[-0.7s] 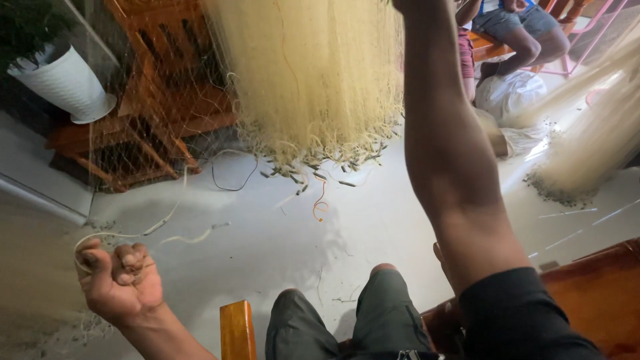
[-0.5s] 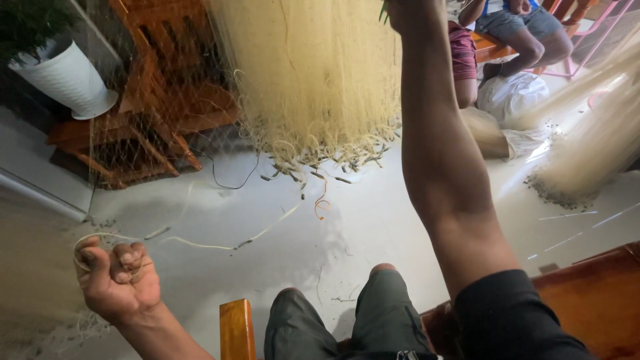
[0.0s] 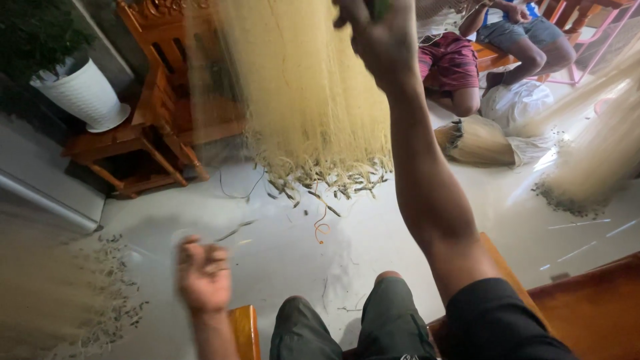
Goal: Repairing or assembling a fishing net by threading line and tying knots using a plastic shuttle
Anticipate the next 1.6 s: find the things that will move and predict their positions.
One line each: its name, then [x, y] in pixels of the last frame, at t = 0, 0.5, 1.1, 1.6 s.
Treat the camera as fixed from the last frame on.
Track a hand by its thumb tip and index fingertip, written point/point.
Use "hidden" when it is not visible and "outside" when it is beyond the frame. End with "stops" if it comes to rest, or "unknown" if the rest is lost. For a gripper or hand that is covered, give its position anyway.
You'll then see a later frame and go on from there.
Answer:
pale yellow fishing net with weighted line: [305, 100] [329, 135] [326, 145] [326, 144]
green plastic netting shuttle: [380, 8] [358, 250] [377, 232] [425, 217]
left hand: [194, 247]/[199, 240] [301, 256]/[292, 233] [284, 266]/[264, 260] [293, 268]/[274, 252]
right hand: outside/[343, 27] [337, 255]/[330, 257] [352, 237]/[355, 236] [405, 203]/[408, 207]

